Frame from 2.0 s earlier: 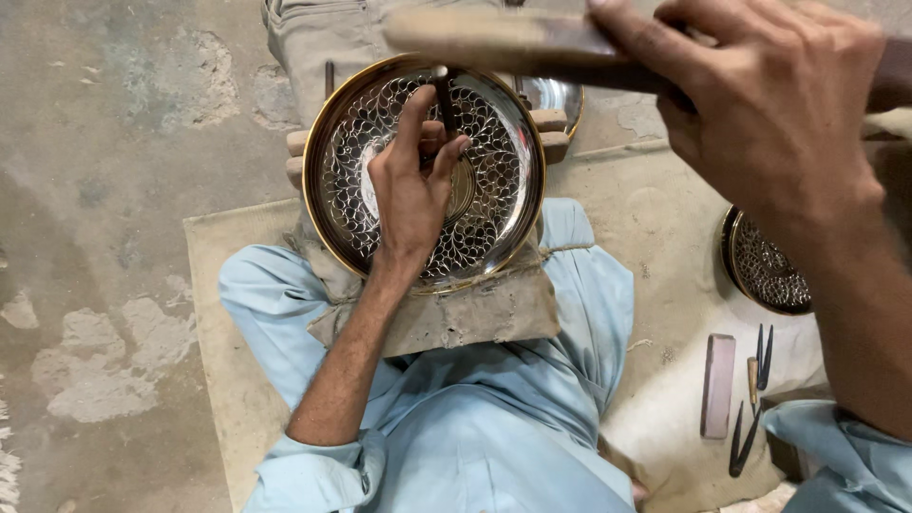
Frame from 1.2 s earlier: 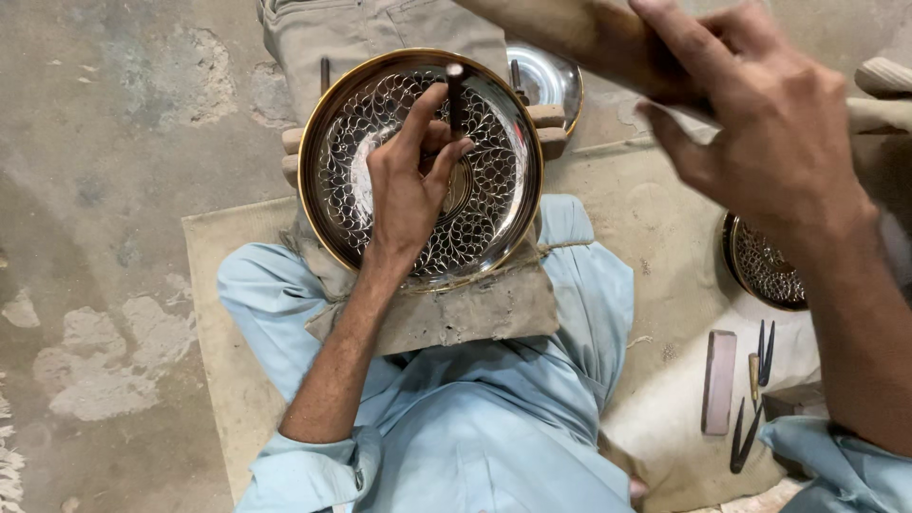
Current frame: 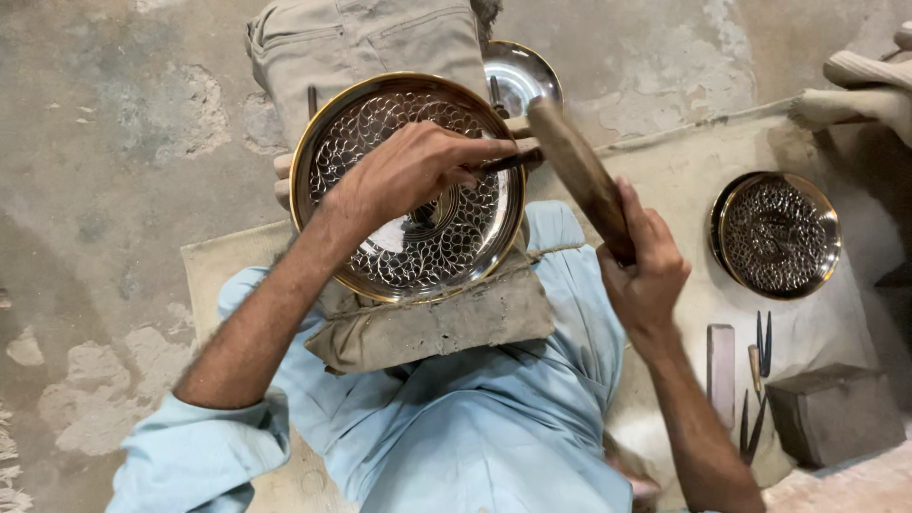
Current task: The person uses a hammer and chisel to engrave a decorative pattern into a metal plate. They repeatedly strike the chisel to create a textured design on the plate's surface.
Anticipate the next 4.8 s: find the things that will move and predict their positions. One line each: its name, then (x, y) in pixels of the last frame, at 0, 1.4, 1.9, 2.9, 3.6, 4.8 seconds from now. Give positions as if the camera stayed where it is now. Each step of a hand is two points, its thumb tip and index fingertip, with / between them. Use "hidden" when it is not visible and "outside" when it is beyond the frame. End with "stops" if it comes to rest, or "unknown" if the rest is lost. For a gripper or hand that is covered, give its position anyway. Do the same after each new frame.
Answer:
wooden mallet stick: (591, 185) (665, 181) (604, 175) (597, 132) (637, 107) (592, 165)
dark metal chisel: (502, 162) (500, 154) (495, 148) (463, 131) (458, 134) (480, 148)
left hand: (471, 177)/(515, 146) (471, 174)/(507, 134) (471, 174)/(501, 125) (454, 154)/(460, 113) (451, 158)/(454, 118) (463, 176)/(483, 132)
right hand: (614, 238)/(639, 188) (612, 230)/(654, 171) (610, 231)/(635, 170) (640, 166)/(626, 89) (648, 147)/(653, 71) (627, 207)/(637, 141)

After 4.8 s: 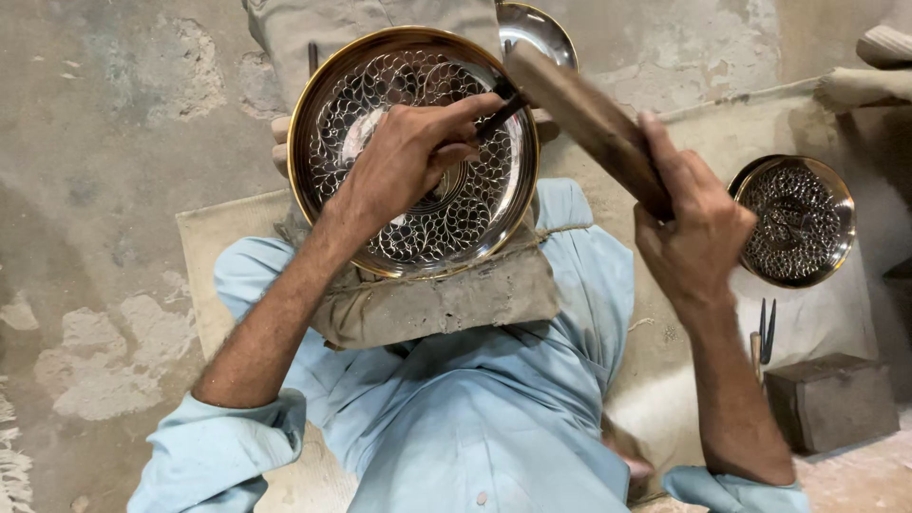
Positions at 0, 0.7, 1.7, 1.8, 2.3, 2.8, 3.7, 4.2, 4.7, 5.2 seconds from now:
wooden mallet stick: (613, 143) (629, 119) (631, 203) (632, 217) (592, 187) (653, 105) (594, 117) (593, 129) (620, 120) (627, 157)
dark metal chisel: (492, 121) (485, 113) (526, 159) (530, 165) (517, 154) (479, 110) (481, 115) (492, 123) (491, 124) (512, 143)
left hand: (472, 151)/(496, 103) (474, 142)/(485, 90) (496, 169)/(542, 140) (491, 170)/(536, 147) (490, 156)/(539, 141) (469, 139)/(477, 92) (471, 143)/(480, 96) (473, 152)/(495, 103) (477, 153)/(491, 102) (486, 169)/(520, 125)
right hand: (648, 188)/(664, 117) (639, 181)/(671, 119) (595, 243)/(634, 222) (583, 255)/(614, 227) (583, 250)/(609, 216) (636, 163)/(669, 117) (634, 151)/(635, 92) (632, 180)/(639, 127) (654, 171)/(667, 128) (630, 219)/(645, 184)

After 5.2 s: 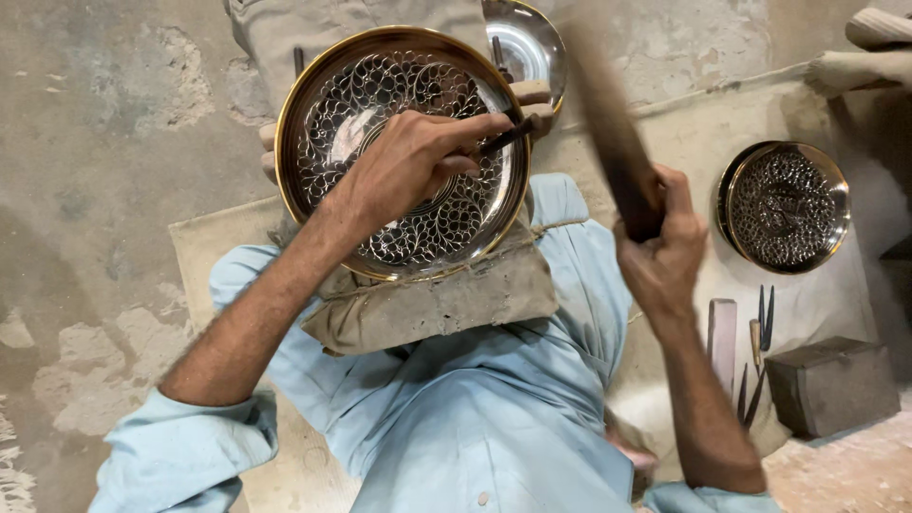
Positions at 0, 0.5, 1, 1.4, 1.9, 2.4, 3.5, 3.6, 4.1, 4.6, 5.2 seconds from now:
wooden mallet stick: (617, 150) (630, 221) (644, 291) (624, 201) (596, 231) (582, 210) (648, 125) (600, 148) (680, 181) (681, 130) (580, 117)
dark metal chisel: (500, 140) (520, 179) (518, 200) (529, 170) (529, 189) (528, 188) (479, 135) (483, 137) (516, 164) (489, 141) (466, 131)
left hand: (475, 166)/(507, 121) (486, 179)/(538, 159) (481, 177)/(541, 179) (491, 178)/(544, 153) (492, 189)/(539, 178) (480, 162)/(542, 165) (468, 160)/(486, 110) (468, 164)/(489, 110) (476, 173)/(518, 149) (462, 161)/(489, 119) (456, 163)/(459, 110)
right hand: (622, 213)/(636, 176) (586, 250)/(622, 230) (572, 252)/(599, 247) (577, 246)/(604, 233) (572, 249)/(597, 234) (575, 244)/(595, 233) (630, 200)/(641, 158) (628, 207)/(639, 164) (600, 234)/(660, 193) (622, 209)/(657, 144) (635, 162)/(621, 82)

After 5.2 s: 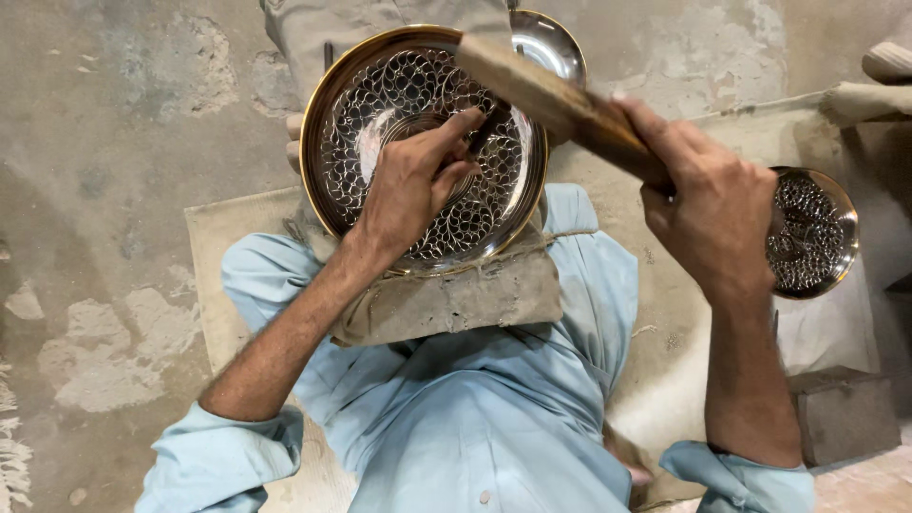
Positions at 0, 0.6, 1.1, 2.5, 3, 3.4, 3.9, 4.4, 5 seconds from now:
wooden mallet stick: (598, 125) (627, 103) (647, 121) (632, 235) (598, 227) (625, 189) (614, 177) (626, 215) (612, 167)
dark metal chisel: (483, 133) (483, 135) (492, 142) (528, 182) (529, 186) (497, 146) (505, 152) (507, 167) (432, 143)
left hand: (471, 164)/(479, 112) (467, 161)/(482, 120) (473, 170)/(493, 122) (494, 188)/(534, 167) (489, 185)/(533, 169) (480, 180)/(501, 127) (479, 179)/(510, 136) (479, 182)/(514, 152) (443, 168)/(423, 122)
right hand: (651, 173)/(642, 93) (635, 165)/(647, 94) (627, 194)/(647, 146) (604, 265)/(628, 235) (591, 270)/(607, 251) (606, 248)/(647, 196) (651, 233)/(661, 172) (626, 251)/(652, 214) (620, 226)/(642, 163)

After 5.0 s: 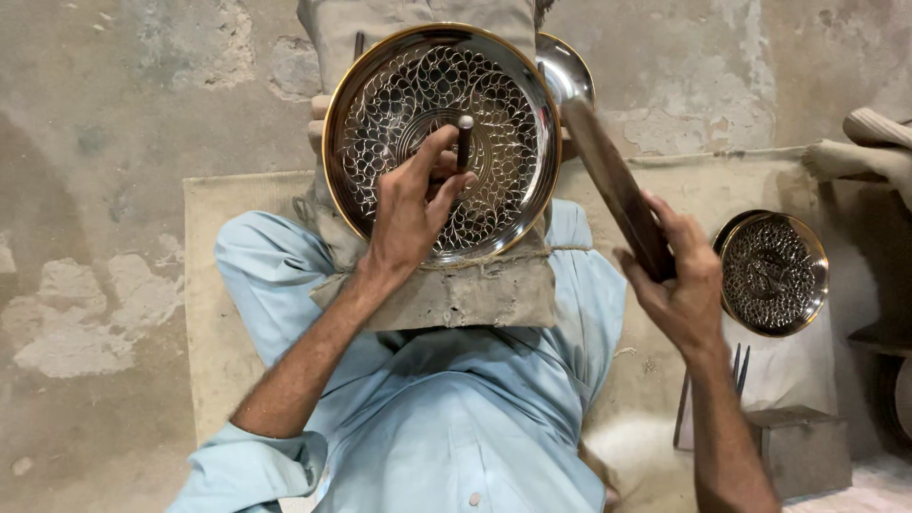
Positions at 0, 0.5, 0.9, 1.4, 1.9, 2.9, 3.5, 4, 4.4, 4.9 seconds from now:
wooden mallet stick: (624, 197) (651, 149) (643, 147) (660, 139) (640, 140) (553, 187) (643, 189) (648, 116) (620, 95) (624, 72)
dark metal chisel: (463, 150) (460, 157) (439, 160) (436, 168) (454, 157) (313, 168) (421, 77) (466, 79) (467, 84) (455, 80)
engraved gold-rimmed metal plate: (442, 145) (442, 145) (442, 145) (442, 145) (442, 145) (432, 162) (449, 155) (439, 148) stops
left hand: (469, 175)/(459, 129) (459, 175)/(457, 132) (461, 180)/(437, 143) (457, 179)/(434, 150) (464, 176)/(454, 135) (349, 207)/(304, 153) (428, 110)/(413, 49) (451, 118)/(467, 53) (446, 122)/(467, 58) (446, 117)/(452, 51)
right hand: (624, 252)/(654, 196) (664, 164)/(640, 113) (650, 147)/(596, 101) (636, 132)/(560, 97) (645, 146)/(597, 102) (534, 232)/(544, 194) (536, 243)/(556, 226) (605, 170)/(640, 115) (646, 142)/(637, 60) (656, 123)/(648, 42)

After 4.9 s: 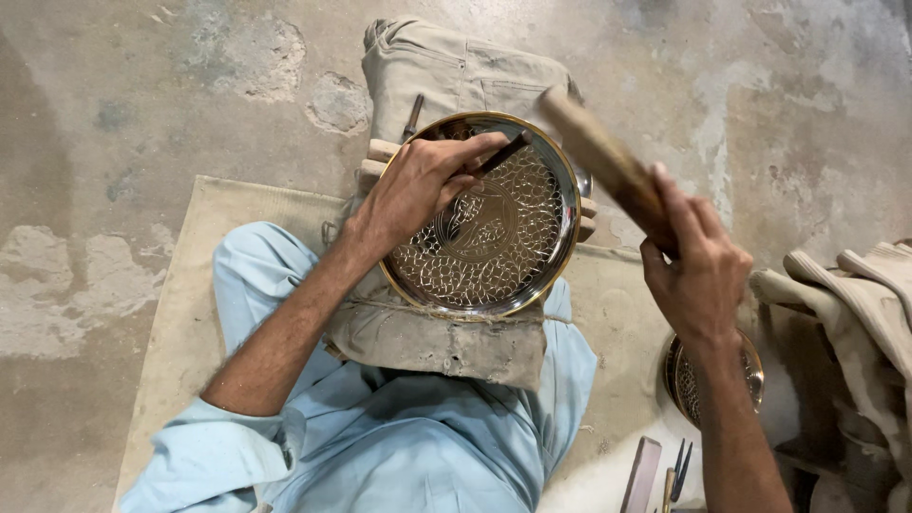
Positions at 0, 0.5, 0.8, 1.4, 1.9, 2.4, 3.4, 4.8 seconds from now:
wooden mallet stick: (637, 192) (638, 191) (660, 151) (639, 145) (620, 125) (617, 119) (651, 131) (623, 120)
dark metal chisel: (497, 158) (498, 158) (498, 153) (449, 153) (424, 168) (421, 161) (461, 139) (441, 157)
left hand: (479, 186)/(504, 135) (481, 190)/(505, 135) (476, 182)/(498, 129) (456, 174)/(441, 125) (444, 173)/(417, 150) (443, 171)/(419, 157) (466, 167)/(457, 123) (459, 185)/(427, 134)
right hand: (651, 238)/(665, 177) (658, 234)/(666, 171) (655, 224)/(666, 158) (648, 158)/(619, 92) (592, 122)/(522, 73) (613, 122)/(526, 86) (660, 141)/(618, 83) (635, 153)/(613, 83)

